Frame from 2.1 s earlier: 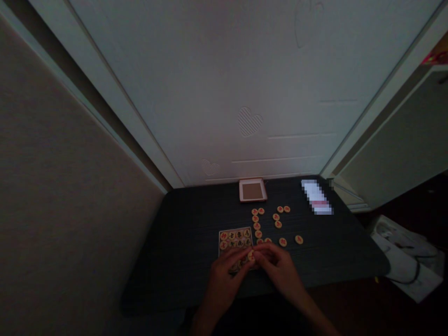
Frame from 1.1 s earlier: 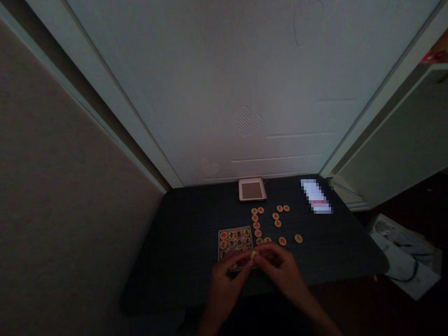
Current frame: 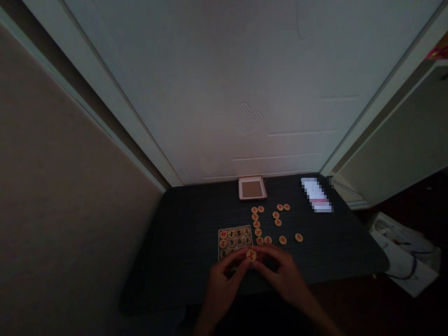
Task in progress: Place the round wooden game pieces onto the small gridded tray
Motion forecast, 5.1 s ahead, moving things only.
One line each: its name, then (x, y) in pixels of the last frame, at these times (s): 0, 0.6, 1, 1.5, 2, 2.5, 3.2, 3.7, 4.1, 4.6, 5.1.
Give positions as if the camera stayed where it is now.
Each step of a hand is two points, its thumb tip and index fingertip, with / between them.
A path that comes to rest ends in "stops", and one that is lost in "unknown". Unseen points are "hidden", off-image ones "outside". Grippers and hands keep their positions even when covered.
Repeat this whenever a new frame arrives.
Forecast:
round wooden game piece: (251, 255) (248, 257) (243, 248) (232, 237) (231, 235) stops
left hand: (249, 261)/(250, 250) (245, 256)/(246, 251) (230, 254)/(231, 250) (216, 250)/(216, 243) (223, 249)/(221, 238) (222, 250)/(218, 236) (227, 273)/(217, 240) (226, 271)/(217, 239) (227, 274)/(218, 234) (229, 233)/(230, 221) (230, 231)/(230, 223)
right hand: (252, 264)/(248, 250) (249, 267)/(245, 252) (249, 257)/(240, 245) (235, 242)/(231, 239) (235, 240)/(228, 238) (236, 241)/(231, 237) (292, 234)/(288, 229) (269, 246)/(264, 239) (271, 246)/(268, 241) (283, 241)/(279, 239) (295, 232)/(291, 230)

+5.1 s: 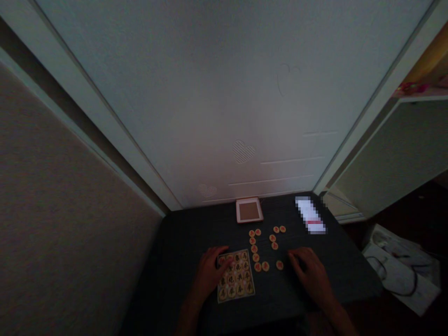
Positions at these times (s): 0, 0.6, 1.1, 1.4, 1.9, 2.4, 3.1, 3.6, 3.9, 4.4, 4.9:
round wooden game piece: (283, 229) (283, 228) (284, 229) (289, 231) (276, 247) (249, 273) (249, 278) stops
left hand: (229, 258)/(229, 249) (221, 259)/(224, 252) (223, 261)/(223, 253) (222, 259)/(223, 252) (224, 256)/(225, 248) (249, 276)/(251, 269) (246, 276)/(251, 274) (248, 283)/(250, 272) (249, 283)/(251, 274) stops
right hand: (291, 258)/(288, 254) (285, 231)/(282, 224) (285, 232)/(282, 227) (291, 237)/(289, 228) (279, 259)/(275, 248) (255, 282)/(249, 269) (252, 289)/(245, 276) (251, 287)/(246, 272) (251, 286)/(248, 275) (253, 280)/(250, 276) (254, 278)/(249, 276)

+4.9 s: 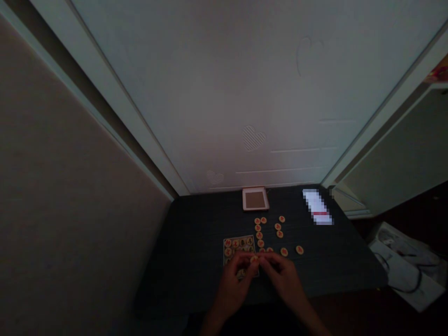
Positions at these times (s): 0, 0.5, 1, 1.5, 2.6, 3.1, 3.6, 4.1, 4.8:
round wooden game piece: (254, 259) (255, 260) (256, 261) (259, 259) (258, 261) (258, 261) (253, 269) (240, 279) (227, 264)
left hand: (257, 263)/(257, 259) (255, 259)/(258, 258) (256, 260)/(258, 262) (259, 266)/(261, 255) (258, 265)/(260, 256) (258, 266)/(259, 257) (252, 266)/(253, 264) (232, 274)/(235, 274) (224, 269)/(226, 266)
right hand: (260, 260)/(255, 258) (258, 266)/(254, 257) (259, 271)/(255, 260) (262, 266)/(258, 255) (261, 266)/(257, 257) (262, 266)/(257, 257) (255, 272)/(252, 266) (241, 279)/(240, 275) (230, 264)/(228, 265)

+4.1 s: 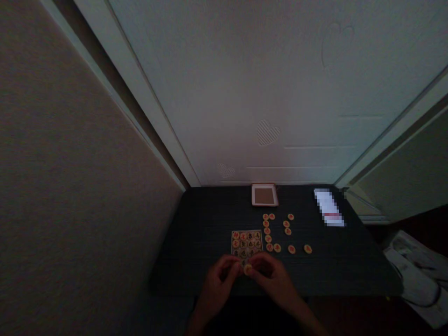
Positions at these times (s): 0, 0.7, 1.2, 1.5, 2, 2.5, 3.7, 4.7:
round wooden game piece: (248, 269) (235, 254) (236, 253) (236, 253) hidden hidden (236, 252) (236, 252)
round wooden game piece: (291, 249) (291, 249) (291, 249) (291, 249) (291, 249) (291, 249) (261, 262) (261, 260)
left hand: (240, 264)/(242, 264) (231, 259)/(233, 256) (233, 253)/(232, 253) (234, 252)/(231, 256) (233, 251)/(233, 254) (239, 251)/(242, 251) (262, 264)/(263, 261) (261, 262)/(263, 256)
right hand: (248, 270)/(247, 266) (237, 254)/(236, 256) (241, 253)/(238, 253) (242, 257)/(236, 257) (279, 245)/(276, 243) (298, 256)/(296, 248) (265, 274)/(259, 261) (265, 266)/(259, 254)

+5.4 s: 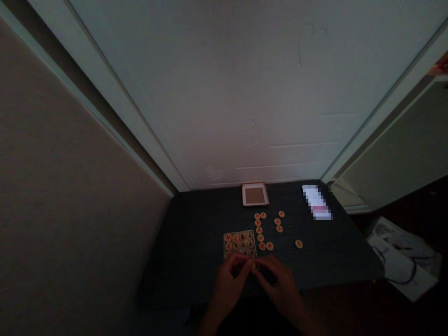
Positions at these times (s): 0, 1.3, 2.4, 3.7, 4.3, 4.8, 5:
round wooden game piece: (253, 265) (256, 264) (253, 262) (260, 244) (243, 239) stops
left hand: (252, 262)/(253, 264) (257, 271)/(260, 264) (254, 267)/(256, 260) (228, 246)/(229, 236) (231, 255)/(235, 241) stops
right hand: (255, 274)/(250, 264) (257, 262)/(256, 262) (259, 266)/(253, 258) (259, 247)/(257, 245) (244, 239)/(243, 241) (247, 241)/(243, 241) (248, 242)/(243, 241)

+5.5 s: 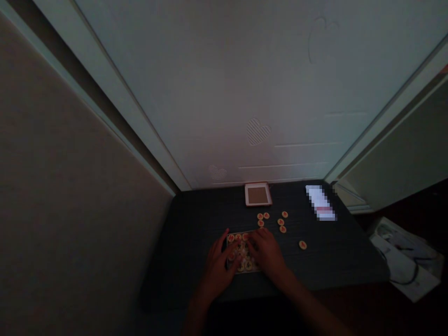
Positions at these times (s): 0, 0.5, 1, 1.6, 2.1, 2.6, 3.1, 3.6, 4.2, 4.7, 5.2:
round wooden game piece: (264, 238) (264, 238) (264, 238) (264, 238) (264, 238) (264, 238) (280, 242) (284, 255) (264, 265) (260, 265) (259, 259)
left hand: (237, 257)/(240, 242) (235, 253)/(237, 242) (237, 252)/(241, 246) (242, 256)/(245, 250) (240, 257)/(243, 254) (240, 257)/(242, 256) (242, 258)/(244, 256) (247, 261)/(250, 261) (263, 266)/(263, 258) (257, 259)/(259, 261) (260, 262)/(260, 255)
right hand: (251, 242)/(246, 240) (287, 224)/(284, 220) (280, 232)/(276, 228) (270, 250)/(268, 248) (273, 234)/(266, 228) (277, 246)/(264, 240) (290, 250)/(279, 243) (286, 262)/(282, 257) (270, 275)/(262, 266) (262, 273)/(257, 262) (263, 267)/(258, 253)

